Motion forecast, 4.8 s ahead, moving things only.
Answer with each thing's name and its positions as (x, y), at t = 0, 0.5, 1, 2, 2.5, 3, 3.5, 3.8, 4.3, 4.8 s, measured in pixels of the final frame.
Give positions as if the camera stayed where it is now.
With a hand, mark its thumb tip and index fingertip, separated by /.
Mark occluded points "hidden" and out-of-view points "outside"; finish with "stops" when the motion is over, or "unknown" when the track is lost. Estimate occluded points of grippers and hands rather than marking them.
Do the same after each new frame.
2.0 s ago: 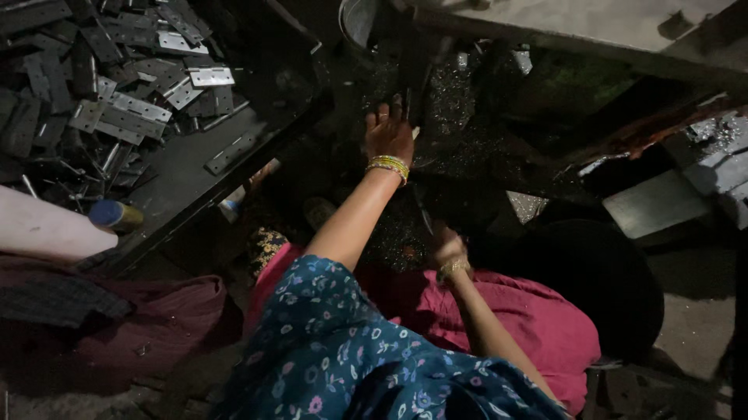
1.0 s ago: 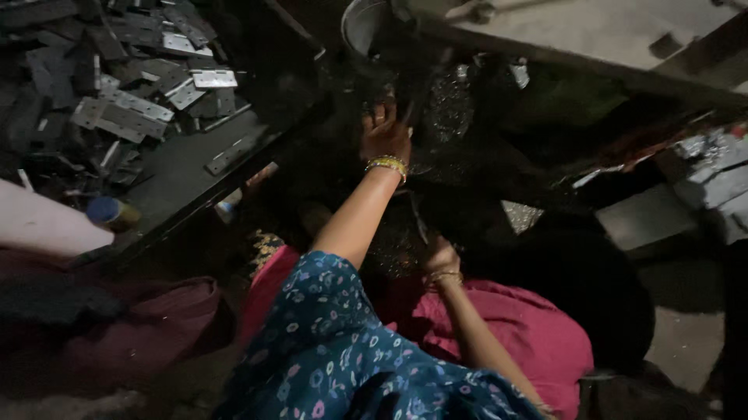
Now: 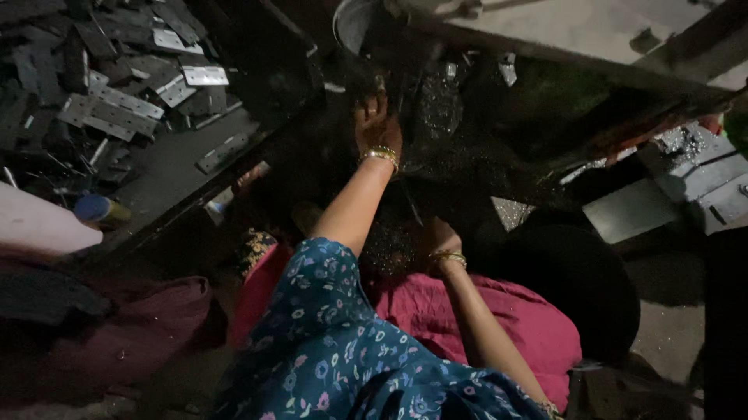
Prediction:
metal machine lever handle: (416, 215) (420, 205) (418, 207) (409, 200) (403, 195) hidden hidden hidden (422, 189) (422, 194)
dull steel hinge: (222, 153) (222, 153) (222, 153) (224, 127) (387, 159) (370, 164) hidden hidden hidden hidden
left hand: (393, 115)/(393, 95) (397, 107)/(395, 97) (408, 92)/(408, 67) (237, 136)/(226, 112) (380, 169)/(380, 149) (382, 152)/(376, 151) (402, 126)/(398, 122) (400, 122)/(398, 117) (402, 116)/(399, 98) (400, 110)/(401, 93)
right hand: (409, 226)/(418, 228) (417, 229)/(422, 225) (417, 229)/(425, 224) (444, 148)/(460, 133) (396, 201)/(404, 162) (402, 168)/(410, 139) (432, 186)/(437, 187) (427, 192)/(435, 193) (411, 200)/(435, 201) (414, 209)/(432, 213)

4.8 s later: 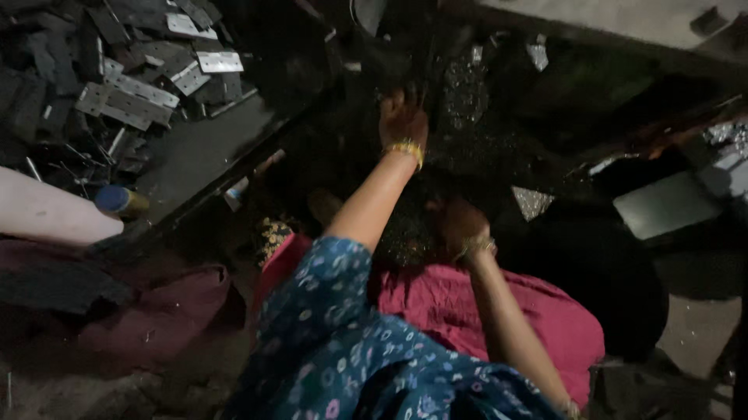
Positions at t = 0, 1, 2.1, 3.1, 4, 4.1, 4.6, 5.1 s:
metal machine lever handle: (436, 198) (437, 205) (432, 215) hidden (429, 193) (434, 212) stops
left hand: (415, 112)/(417, 94) (417, 101)/(416, 82) (421, 92)/(421, 79) (434, 123)/(426, 110) (422, 118)/(420, 84) (421, 121)/(420, 90) (419, 130)/(417, 100) (423, 106)/(423, 79)
right hand: (427, 213)/(446, 217) (428, 213)/(443, 218) (424, 233)/(440, 222) (459, 160)/(483, 146) (432, 210)/(445, 214) (430, 221)/(445, 225) (419, 232)/(429, 225) (423, 224)/(434, 228)

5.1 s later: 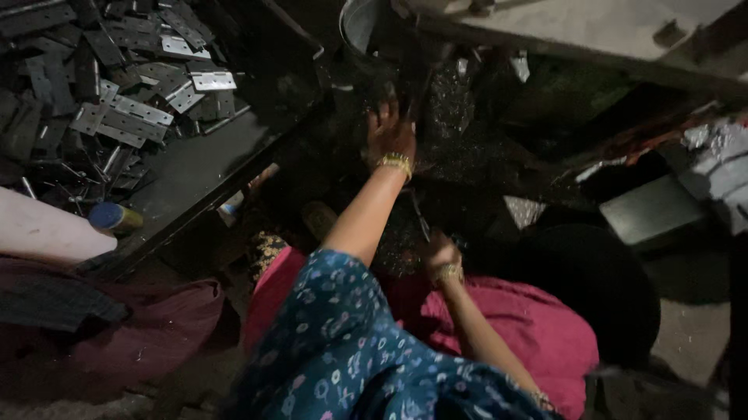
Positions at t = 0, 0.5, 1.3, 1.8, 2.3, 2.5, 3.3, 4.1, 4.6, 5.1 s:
dark steel hinge: hidden hidden hidden hidden (224, 135) (342, 136) hidden hidden hidden hidden
left hand: (409, 118)/(408, 92) (412, 112)/(409, 101) (344, 120)/(342, 114) (243, 98)/(222, 72) (221, 132)/(222, 127) (337, 146)/(327, 124) (412, 138)/(406, 115) (415, 120)/(414, 98) (416, 110)/(425, 85) (410, 114)/(411, 101)
right hand: (413, 233)/(426, 236) (418, 237)/(428, 227) (438, 213)/(449, 200) (437, 187)/(458, 174) (418, 220)/(434, 205) (418, 219)/(439, 204) (415, 229)/(437, 226) (423, 237)/(430, 235) (426, 229)/(435, 225) (417, 237)/(435, 230)

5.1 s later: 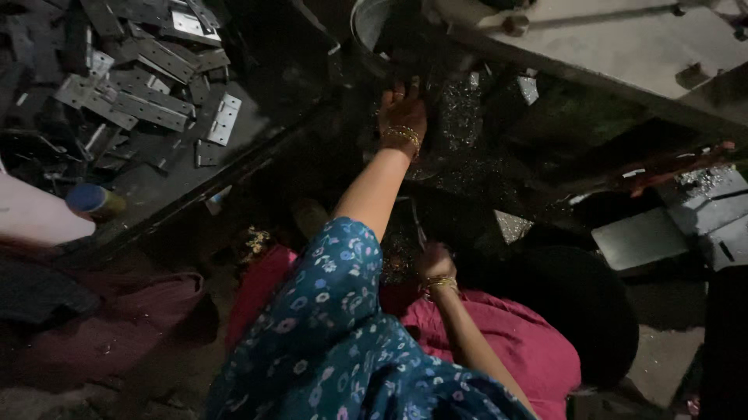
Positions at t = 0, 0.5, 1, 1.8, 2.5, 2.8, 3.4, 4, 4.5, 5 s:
shiny steel hinge: (224, 119) (224, 119) (224, 119) (224, 119) (224, 119) (224, 119) (228, 115) (212, 105) hidden hidden
left hand: (414, 120)/(415, 107) (421, 137)/(430, 118) (421, 148)/(412, 126) (413, 126)/(415, 98) (417, 118)/(413, 103) (395, 115)/(395, 95) (237, 119)/(214, 105) (245, 100)/(226, 92) (422, 158)/(415, 123) (418, 138)/(413, 102)
right hand: (408, 248)/(427, 242) (445, 179)/(470, 167) (425, 206)/(449, 197) (415, 245)/(425, 244) (421, 241)/(433, 240) (417, 246)/(426, 253) (436, 202)/(464, 196) (420, 216)/(443, 211) (417, 212)/(444, 214) (418, 241)/(429, 235)

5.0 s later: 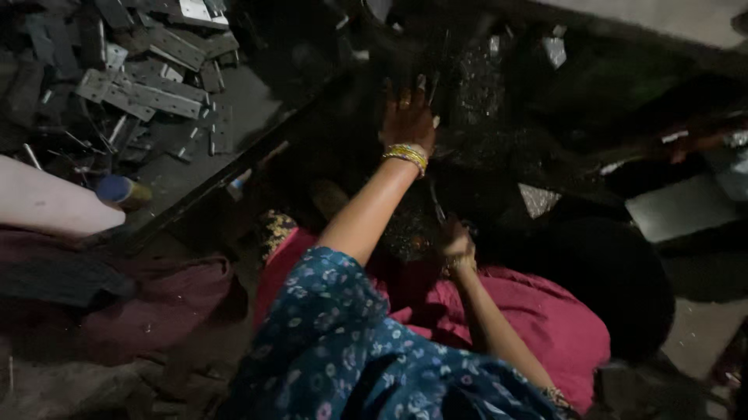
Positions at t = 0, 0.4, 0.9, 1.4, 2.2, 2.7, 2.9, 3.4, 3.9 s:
left hand: (437, 112)/(431, 73) (431, 105)/(431, 87) (436, 91)/(444, 64) (431, 92)/(434, 74) (448, 119)/(436, 88) (438, 113)/(434, 83) (433, 111)/(432, 82) (436, 107)/(428, 96) (436, 95)/(433, 74)
right hand: (439, 220)/(451, 213) (438, 219)/(449, 215) (435, 224)/(444, 227) (434, 223)/(450, 222) (449, 183)/(481, 173) (436, 213)/(459, 207) (442, 209)/(461, 202) (441, 213)/(455, 206) (445, 217)/(450, 202)

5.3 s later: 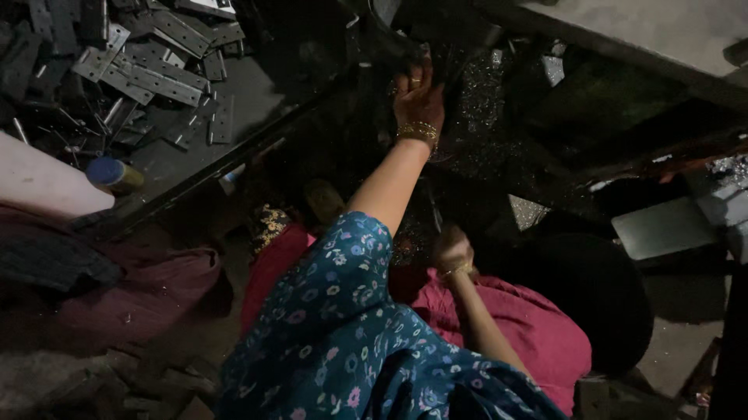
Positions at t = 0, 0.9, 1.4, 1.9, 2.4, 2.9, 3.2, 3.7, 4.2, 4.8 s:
metal machine lever handle: (437, 217) (447, 206) (443, 202) (440, 204) (435, 204) (436, 204) (431, 215) stops
grey steel hinge: (221, 120) (201, 103) (189, 93) (253, 107) stops
left hand: (440, 89)/(439, 77) (261, 107)/(250, 99) (260, 89)/(260, 88) (429, 126)/(419, 105) (418, 155)/(426, 127) (435, 137)/(424, 101) (435, 125)/(424, 95) (430, 127)/(423, 100) (426, 119)/(428, 95) (431, 92)/(432, 70)
right hand: (432, 220)/(447, 222) (438, 214)/(455, 219) (441, 215)/(453, 216) (446, 215)/(450, 217) (433, 214)/(445, 218) (442, 215)/(446, 214) (429, 227)/(436, 228) (426, 228)/(433, 233) (428, 220)/(438, 222) (424, 224)/(437, 226)

